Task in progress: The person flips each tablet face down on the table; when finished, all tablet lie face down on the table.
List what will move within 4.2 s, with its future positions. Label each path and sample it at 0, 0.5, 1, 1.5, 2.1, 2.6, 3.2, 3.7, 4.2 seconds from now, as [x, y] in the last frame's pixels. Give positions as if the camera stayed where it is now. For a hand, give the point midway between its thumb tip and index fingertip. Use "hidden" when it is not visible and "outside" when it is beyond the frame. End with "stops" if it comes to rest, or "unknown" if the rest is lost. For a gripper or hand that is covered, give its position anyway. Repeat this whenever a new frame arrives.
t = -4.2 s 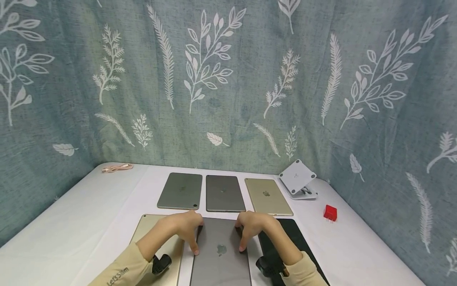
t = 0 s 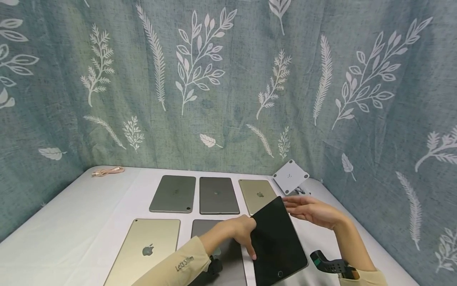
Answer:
large space gray iPad with black screen: [277, 242] [283, 241] [276, 241] [267, 241] [254, 244] [264, 248] [277, 253] [280, 254] [281, 254]
left hand: [257, 244] [267, 244] [277, 218] [266, 206] [246, 206] [248, 226] [253, 236] [256, 240] [258, 242]
right hand: [290, 201] [289, 199] [280, 199] [269, 210] [260, 224] [271, 229] [286, 232] stops

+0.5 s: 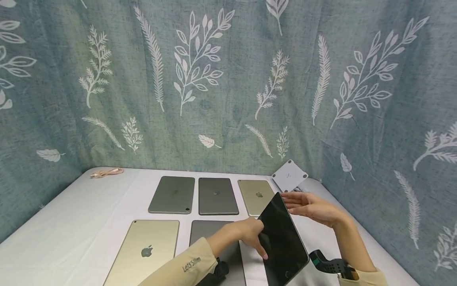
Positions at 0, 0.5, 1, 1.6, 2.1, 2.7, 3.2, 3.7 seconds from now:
large space gray iPad with black screen: [282, 241] [275, 241] [266, 241] [253, 244] [263, 248] [276, 253] [279, 254] [280, 254]
left hand: [266, 244] [275, 218] [264, 206] [245, 207] [247, 227] [251, 236] [255, 240] [257, 242]
right hand: [288, 199] [279, 199] [268, 210] [259, 225] [270, 229] [285, 232] stops

